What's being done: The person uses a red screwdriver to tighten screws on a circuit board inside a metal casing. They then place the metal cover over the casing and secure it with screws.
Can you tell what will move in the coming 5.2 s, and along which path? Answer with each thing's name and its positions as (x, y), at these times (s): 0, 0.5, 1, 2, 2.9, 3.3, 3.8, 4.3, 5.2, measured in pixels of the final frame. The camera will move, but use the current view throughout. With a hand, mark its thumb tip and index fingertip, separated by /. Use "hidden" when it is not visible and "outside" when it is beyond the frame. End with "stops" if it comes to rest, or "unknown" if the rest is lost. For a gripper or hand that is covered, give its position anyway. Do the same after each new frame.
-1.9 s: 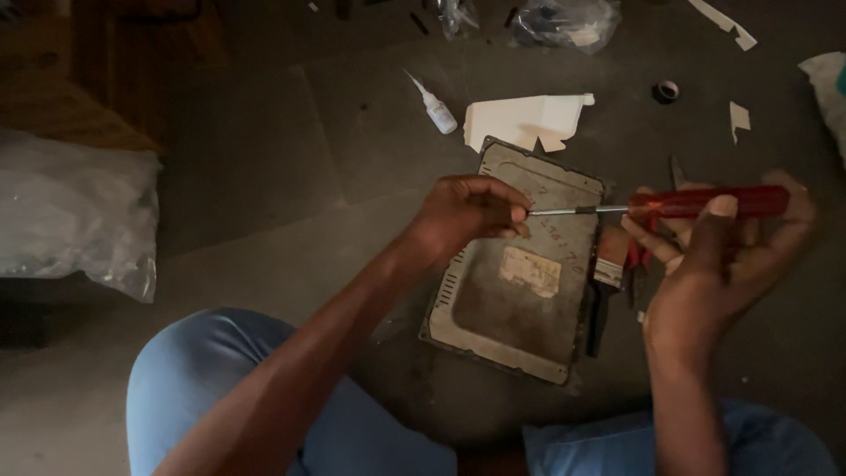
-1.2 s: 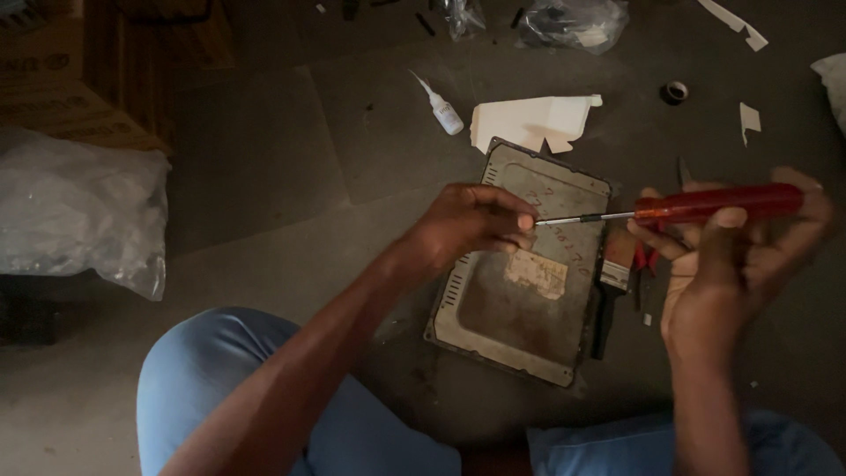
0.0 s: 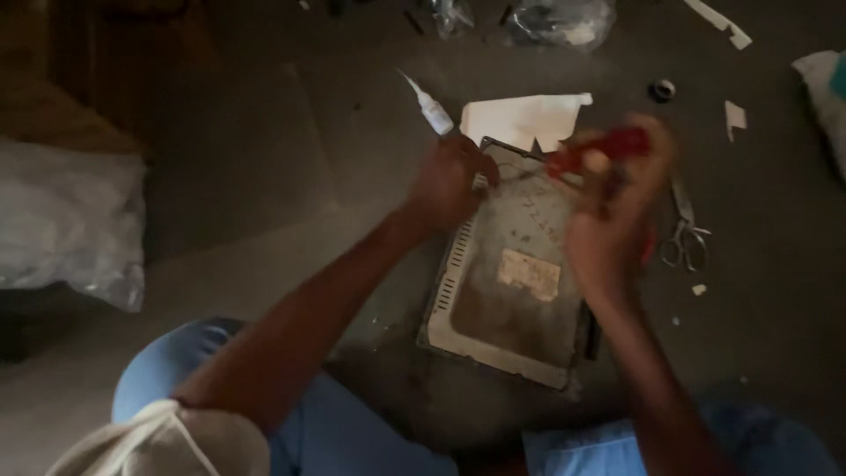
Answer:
red-handled screwdriver: (574, 159) (538, 120) (537, 119) (529, 111) (535, 122) (536, 131) (524, 141) (516, 143) (515, 145)
left hand: (480, 192)/(495, 181) (477, 181)/(490, 159) (482, 178)/(486, 160) (494, 196)/(477, 173) (496, 192)/(481, 169) (498, 193)/(483, 171) (500, 193)/(489, 170) (500, 193)/(489, 169) (506, 189)/(491, 170)
right hand: (600, 160)/(638, 127) (550, 110)/(573, 77) (546, 106)/(577, 77) (500, 110)/(544, 62) (535, 130)/(548, 105) (529, 148)/(546, 125) (540, 145)/(546, 128) (534, 147)/(552, 128) (541, 153)/(539, 138)

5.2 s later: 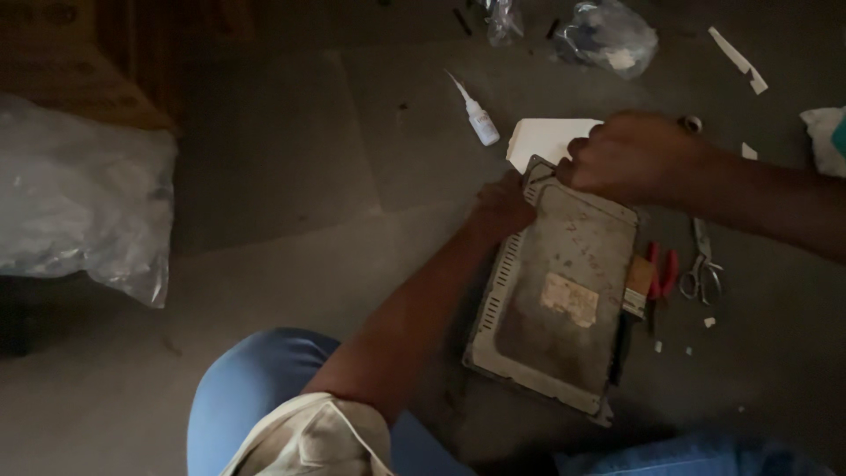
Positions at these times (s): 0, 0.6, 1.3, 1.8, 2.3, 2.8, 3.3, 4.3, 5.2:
red-handled screwdriver: (564, 168) (559, 166) (571, 162) (576, 161) (558, 166) (572, 172) (603, 308) (634, 308) (650, 326)
left hand: (535, 205)/(518, 183) (533, 204)/(519, 180) (529, 207)/(517, 183) (532, 210)/(518, 179) (532, 214)/(520, 182) (517, 209)/(508, 196) (397, 273)/(389, 270) (433, 270)/(423, 255) (525, 268)/(527, 261)
right hand: (591, 180)/(590, 164) (582, 161)/(577, 149) (577, 175)/(600, 161) (551, 170)/(588, 176) (588, 165)/(597, 155) (575, 174)/(589, 176) (605, 313)/(600, 306) (626, 325)/(638, 296) (674, 348)/(683, 330)

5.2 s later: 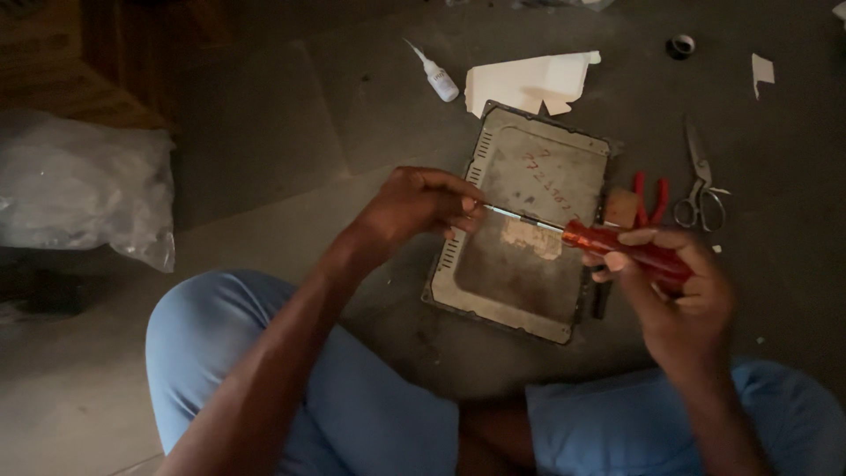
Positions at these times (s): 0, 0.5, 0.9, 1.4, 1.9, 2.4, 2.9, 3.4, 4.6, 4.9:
red-handled screwdriver: (592, 239) (602, 237) (547, 259) (510, 253) (514, 254) (490, 240) (468, 248) (462, 247) (458, 245) (473, 239)
small screw: (480, 204) (487, 225) (462, 263) hidden hidden hidden hidden hidden hidden hidden
left hand: (468, 201)/(477, 198) (478, 224)/(484, 221) (455, 260)/(473, 256) (452, 256)/(454, 255) (457, 251)/(458, 252) (458, 249)/(458, 247) (453, 232)/(454, 226) (450, 222)/(456, 206) (423, 213)/(423, 210) (418, 214)/(419, 210)
right hand: (617, 257)/(625, 238) (637, 238)/(658, 223) (566, 261)/(585, 241) (518, 263)/(539, 234) (526, 257)/(544, 226) (494, 246)/(510, 209) (456, 268)/(476, 214) (443, 262)/(465, 205) (447, 267)/(459, 205) (442, 247)/(471, 196)

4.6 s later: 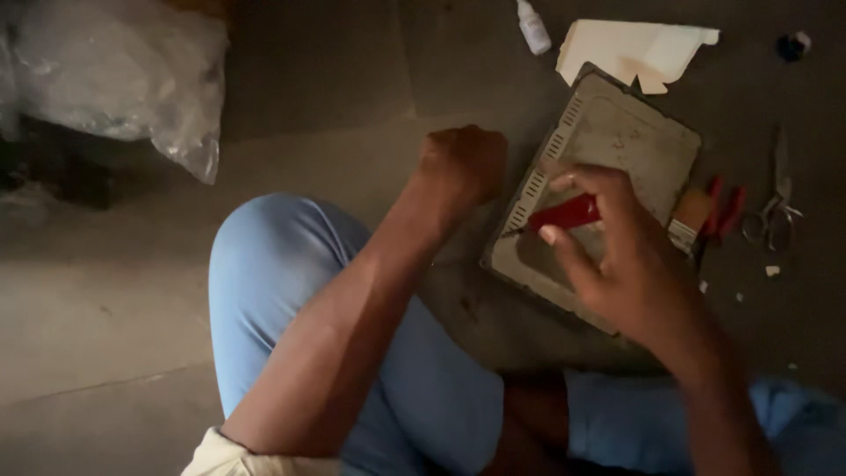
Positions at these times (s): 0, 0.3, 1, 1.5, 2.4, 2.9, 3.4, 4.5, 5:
red-handled screwdriver: (553, 217) (558, 213) (544, 218) (543, 218) (544, 224) (551, 217) (544, 217) (804, 184) (804, 186)
left hand: (486, 174)/(484, 170) (480, 174)/(480, 170) (482, 174)/(480, 172) (471, 179)/(469, 179) (479, 206)/(459, 196) (467, 250)/(452, 233) (469, 245)/(465, 232) (535, 151)/(533, 144) (570, 159)/(578, 160)
right hand: (532, 238)/(566, 174) (518, 215)/(569, 166) (539, 244)/(560, 185) (521, 227)/(563, 173) (527, 247)/(560, 191) (510, 215)/(562, 201) (522, 231)/(554, 180) (797, 172)/outside (827, 177)/outside

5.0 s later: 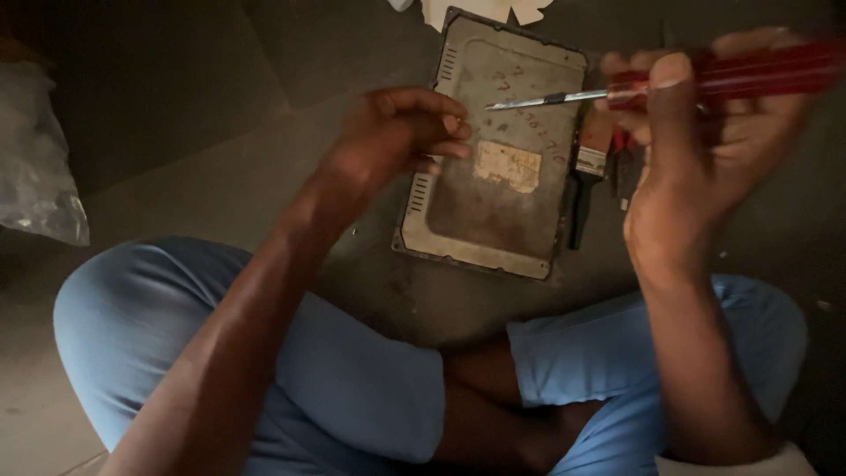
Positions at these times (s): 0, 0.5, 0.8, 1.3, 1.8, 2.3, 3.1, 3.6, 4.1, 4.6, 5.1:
red-handled screwdriver: (654, 89) (642, 93) (638, 91) (628, 92) (628, 101) (634, 246) (635, 271) (624, 271) (635, 272) (625, 264) (616, 268)
small screw: hidden (475, 116) (479, 112) (477, 123) (499, 154) hidden hidden hidden hidden hidden hidden
left hand: (444, 117)/(457, 115) (458, 112)/(471, 108) (459, 113)/(471, 108) (460, 124)/(469, 120) (478, 170)/(486, 152) (534, 253)/(544, 238) (530, 272)/(547, 258) (520, 273)/(525, 253) (516, 234)/(531, 223) (521, 237)/(536, 219) (518, 245)/(534, 216)
right hand: (669, 75)/(718, 56) (669, 81)/(703, 61) (662, 73)/(686, 71) (633, 88)/(697, 43) (619, 96)/(692, 49) (608, 251)/(672, 218) (607, 272)/(674, 246) (595, 276)/(675, 249) (604, 265)/(689, 236) (600, 267)/(671, 229) (605, 280)/(656, 238)

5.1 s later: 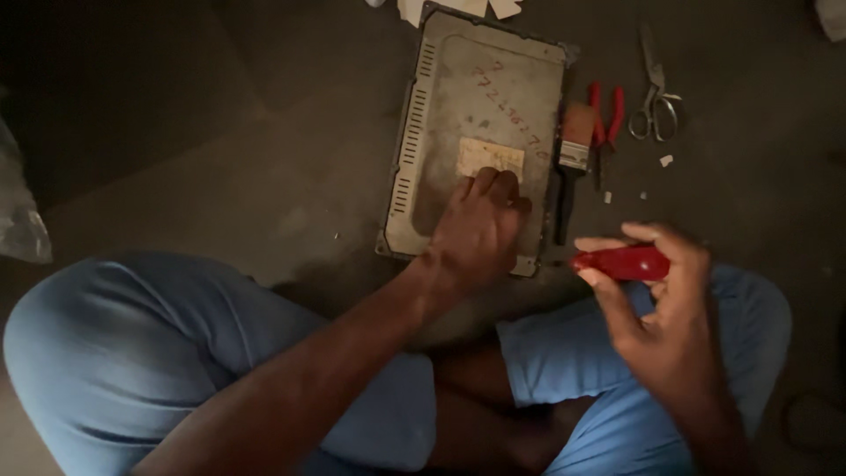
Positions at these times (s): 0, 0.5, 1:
right hand: (592, 276)/(641, 232) (596, 283)/(623, 248) (607, 279)/(640, 231)

